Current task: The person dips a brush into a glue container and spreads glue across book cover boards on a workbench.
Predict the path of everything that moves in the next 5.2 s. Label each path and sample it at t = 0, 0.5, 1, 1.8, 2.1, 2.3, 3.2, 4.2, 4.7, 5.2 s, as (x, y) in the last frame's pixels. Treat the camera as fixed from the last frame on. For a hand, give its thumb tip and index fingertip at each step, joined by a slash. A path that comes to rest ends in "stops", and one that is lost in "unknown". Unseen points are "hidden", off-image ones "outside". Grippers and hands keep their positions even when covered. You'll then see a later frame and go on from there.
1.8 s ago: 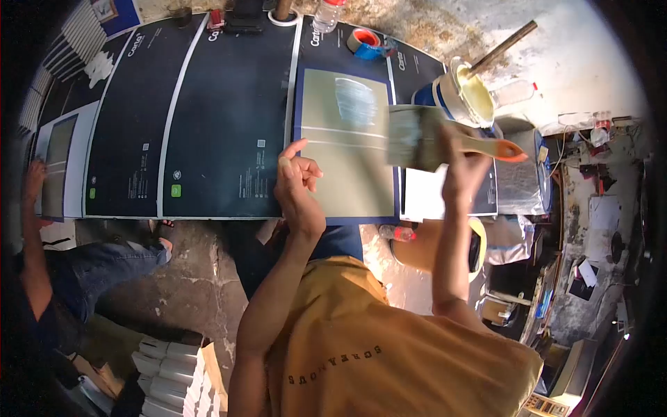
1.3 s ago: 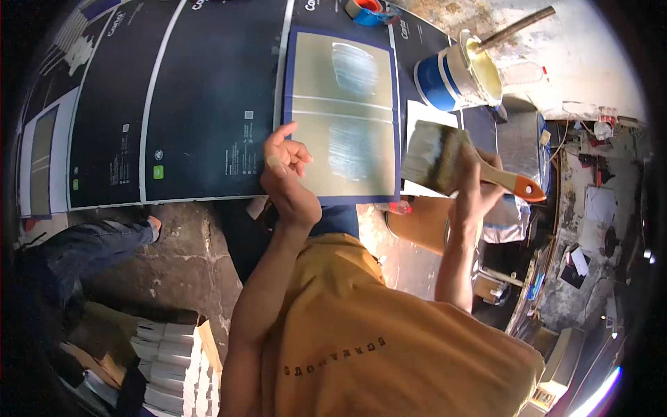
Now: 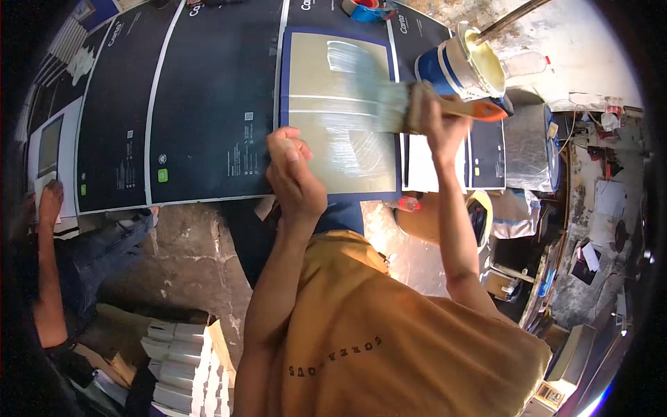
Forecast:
wide glue brush with orange-tipped handle: (436, 108) (431, 161) (442, 180) (418, 90) (399, 39) (427, 4) (355, 5) (401, 8) (454, 67) (437, 139)
left hand: (284, 147)/(302, 134) (247, 170)/(284, 139) (251, 169)/(288, 138) (278, 152)/(305, 140) (288, 148)/(309, 138) (286, 150)/(308, 140) (290, 148)/(312, 141) (298, 146)/(311, 138) (295, 146)/(307, 140) (291, 144)/(309, 138)
right hand: (429, 96)/(433, 102) (424, 148)/(428, 157) (439, 170)/(442, 176) (421, 84)/(423, 77) (398, 37)/(399, 31) (411, 5)/(419, 11) (351, 6)/(355, 1) (393, 8)/(395, 12) (436, 61)/(437, 62) (433, 135)/(432, 135)

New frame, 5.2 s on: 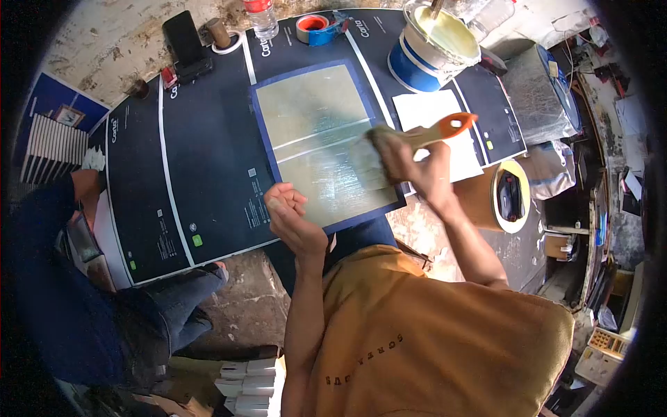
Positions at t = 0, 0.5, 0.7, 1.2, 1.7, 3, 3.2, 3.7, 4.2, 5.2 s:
wide glue brush with orange-tipped handle: (412, 141) (448, 162) (480, 139) (272, 185) (304, 139) (339, 270) (344, 242) (316, 290) (344, 298) (364, 189)
left hand: (270, 202)/(293, 185) (257, 205)/(285, 184) (197, 153)/(238, 128) (297, 42)/(283, 81) (307, 46)/(288, 73) (313, 62)/(283, 68) (314, 62)/(286, 66) (316, 62)/(283, 68) (308, 54)/(283, 73) (308, 55)/(280, 72)
right hand: (406, 139)/(407, 138) (440, 154)/(444, 156) (455, 138)/(460, 129) (281, 169)/(263, 166) (306, 166)/(293, 154) (347, 267)/(325, 257) (350, 260)/(328, 245) (323, 288)/(309, 280) (343, 280)/(325, 271) (362, 198)/(346, 181)

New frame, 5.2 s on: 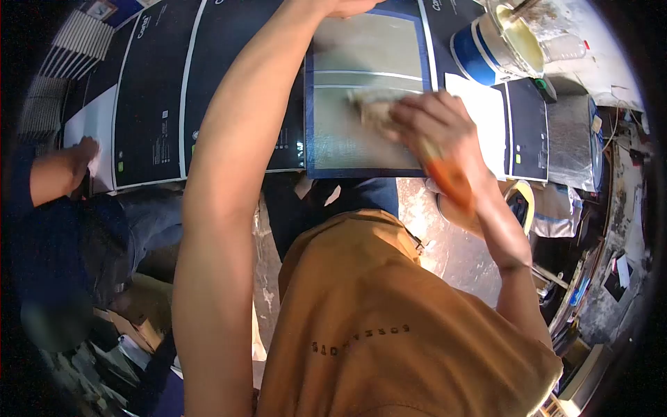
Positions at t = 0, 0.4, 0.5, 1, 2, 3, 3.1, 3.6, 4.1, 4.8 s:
wide glue brush with orange-tipped handle: (412, 138) (429, 140) (435, 141) (456, 145) (460, 148) (489, 163) (480, 117) (538, 169) (421, 50) outside

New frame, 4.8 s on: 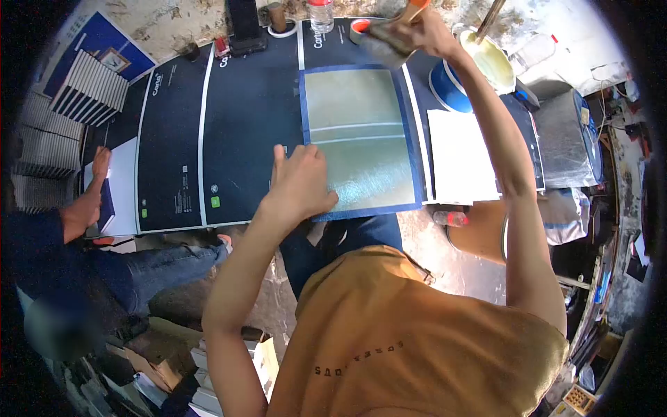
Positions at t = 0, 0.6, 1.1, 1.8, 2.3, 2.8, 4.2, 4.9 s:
wide glue brush with orange-tipped handle: (396, 31) (313, 25) (329, 71) (353, 30) (394, 54) (494, 119) (519, 201) (512, 183)
blue-edged book cover board: (357, 136) (357, 136) (357, 136) (357, 136) (357, 136) (357, 136) (231, 154) (186, 172)
left hand: (329, 193)/(316, 165) (332, 194)/(317, 172) (328, 193)/(316, 173) (330, 193)/(319, 174) (329, 195)/(320, 170) (325, 194)/(315, 170) (195, 149)/(186, 142) (212, 100)/(190, 97)
right hand: (387, 37)/(385, 30) (302, 34)/(310, 25) (321, 69)/(323, 59) (348, 31)/(352, 22) (378, 51)/(389, 65) (477, 104)/(482, 115) (524, 198)/(525, 196) (527, 186)/(528, 174)

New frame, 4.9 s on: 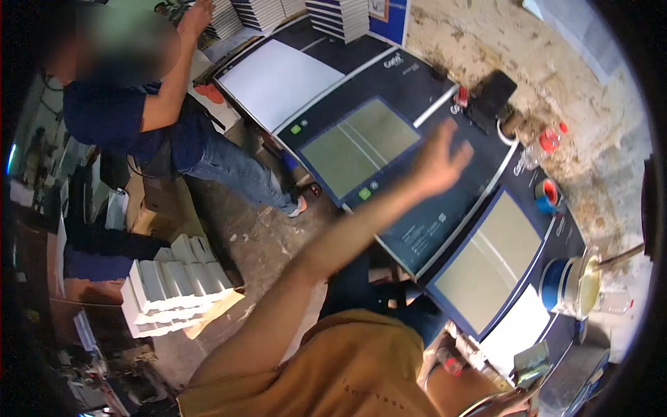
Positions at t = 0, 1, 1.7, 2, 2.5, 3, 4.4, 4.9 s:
wide glue brush with orange-tipped handle: (529, 375) (540, 344) (541, 349) (569, 364) (545, 321) stops
left hand: (466, 151)/(451, 126) (488, 287)/(497, 254) (488, 285)/(496, 257) (491, 290)/(500, 270) (493, 291)/(500, 273) (493, 291)/(500, 274) (490, 285)/(493, 270) (488, 285)/(490, 272)
right hand: (535, 384)/(542, 378) (540, 372)/(543, 335) (547, 350)/(546, 341) (570, 364)/(569, 359) (554, 312)/(549, 324) (549, 311)/(547, 320) (507, 250)/(528, 238) (507, 250)/(526, 238)

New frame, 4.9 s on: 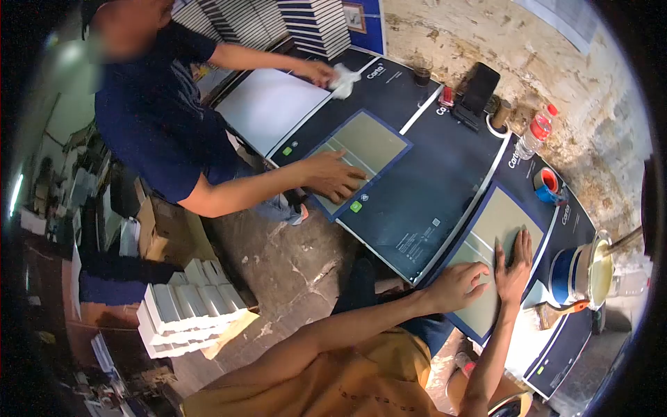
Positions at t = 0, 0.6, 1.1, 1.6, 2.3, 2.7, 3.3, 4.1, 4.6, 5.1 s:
right hand: (503, 247)/(523, 232) (504, 248)/(522, 233) (504, 248)/(521, 234) (504, 251)/(526, 232) (499, 254)/(523, 232) (491, 257)/(516, 235) (489, 258)/(510, 238) stops

